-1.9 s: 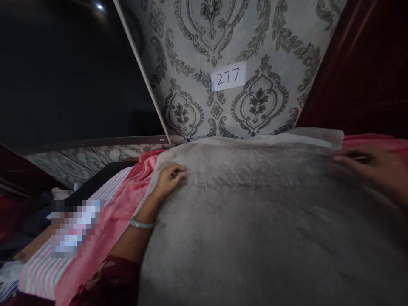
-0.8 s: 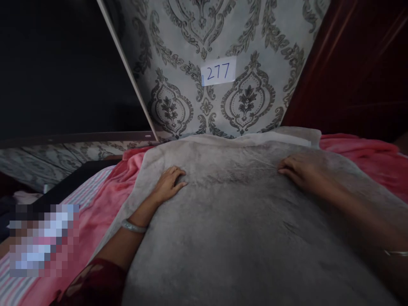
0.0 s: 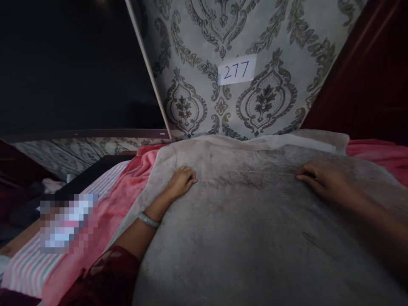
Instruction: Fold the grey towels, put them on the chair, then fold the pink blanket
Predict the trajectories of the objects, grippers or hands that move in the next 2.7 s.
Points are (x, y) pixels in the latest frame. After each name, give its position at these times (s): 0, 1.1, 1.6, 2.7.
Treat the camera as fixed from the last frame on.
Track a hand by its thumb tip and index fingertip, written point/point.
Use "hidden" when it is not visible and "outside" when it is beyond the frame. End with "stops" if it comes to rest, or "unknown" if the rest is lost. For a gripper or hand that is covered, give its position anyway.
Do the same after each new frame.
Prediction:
grey towel: (245, 200) (238, 200) (236, 193) (236, 250)
left hand: (196, 181)/(193, 181) (195, 180)/(190, 180) (197, 181)/(190, 184) (165, 238)/(167, 231)
right hand: (295, 174)/(297, 178) (279, 179)/(277, 184) (277, 182)/(280, 186) (324, 264)/(320, 254)

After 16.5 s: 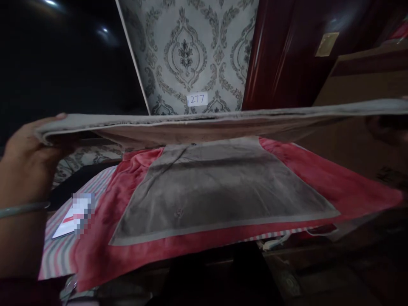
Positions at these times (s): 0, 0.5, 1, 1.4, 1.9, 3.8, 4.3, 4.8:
grey towel: hidden (216, 185) (214, 186) (217, 184) (217, 184) (217, 184) (206, 182) (207, 182)

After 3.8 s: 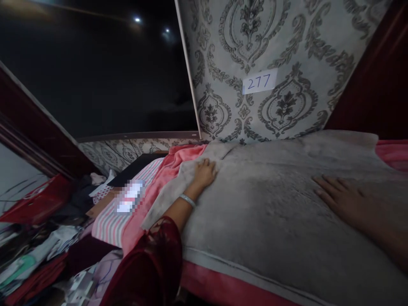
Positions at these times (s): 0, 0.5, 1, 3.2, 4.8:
grey towel: (280, 212) (260, 206) (261, 207) (282, 213) (282, 213)
left hand: (214, 169)/(213, 163) (182, 160)/(182, 160) (184, 160)/(182, 157) (215, 197)/(217, 185) (214, 197)/(216, 183)

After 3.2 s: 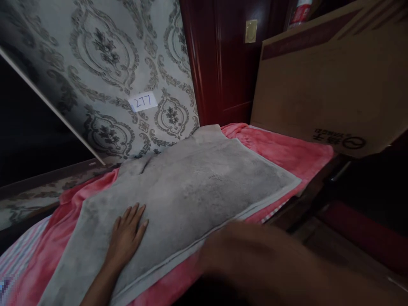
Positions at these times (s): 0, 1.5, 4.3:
left hand: (143, 221)/(144, 208) (143, 222)/(143, 207) (91, 280)/(93, 259)
right hand: (232, 266)/(220, 248) (238, 171)/(234, 161) (225, 180)/(222, 166)

